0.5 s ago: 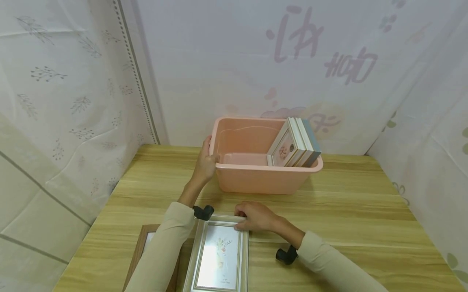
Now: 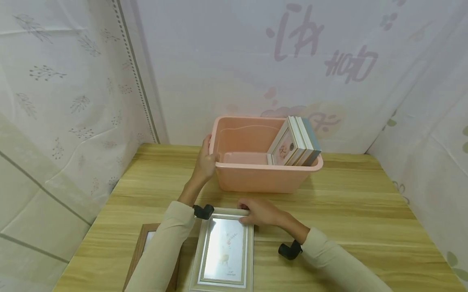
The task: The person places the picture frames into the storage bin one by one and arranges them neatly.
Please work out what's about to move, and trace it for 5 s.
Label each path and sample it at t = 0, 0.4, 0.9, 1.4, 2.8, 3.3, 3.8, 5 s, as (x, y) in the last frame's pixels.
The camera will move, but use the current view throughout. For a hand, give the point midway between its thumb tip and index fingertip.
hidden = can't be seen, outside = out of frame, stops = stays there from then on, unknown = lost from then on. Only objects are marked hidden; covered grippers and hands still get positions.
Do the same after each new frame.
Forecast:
cream picture frame with flower print: (224, 250) (229, 247) (235, 243) (244, 229) (270, 172) (272, 159) (268, 141) (269, 126)
right hand: (234, 219) (235, 214) (238, 211) (245, 194) (281, 138) (285, 125) (286, 110) (286, 103)

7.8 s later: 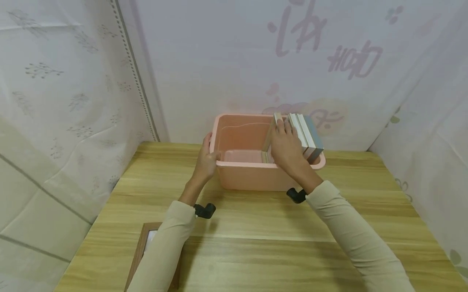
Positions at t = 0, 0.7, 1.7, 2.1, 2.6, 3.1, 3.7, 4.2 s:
left hand: (210, 142) (210, 141) (211, 141) (203, 150) (185, 193) (170, 218) (169, 227) (171, 227)
right hand: (269, 135) (275, 136) (300, 139) (299, 140) stops

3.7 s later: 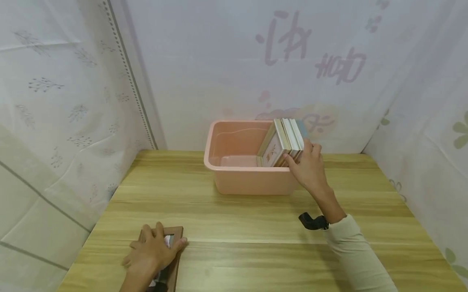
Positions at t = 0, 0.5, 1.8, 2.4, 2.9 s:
brown wooden picture frame: (156, 260) (156, 259) (180, 170) (202, 139) (224, 122)
left hand: (166, 233) (168, 233) (189, 149) (208, 124) (230, 113)

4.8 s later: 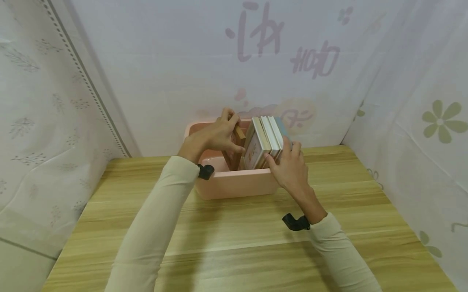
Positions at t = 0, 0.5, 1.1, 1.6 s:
brown wooden picture frame: (233, 148) (234, 152) (235, 154) (240, 156)
left hand: (238, 139) (241, 142) (241, 147) (246, 151)

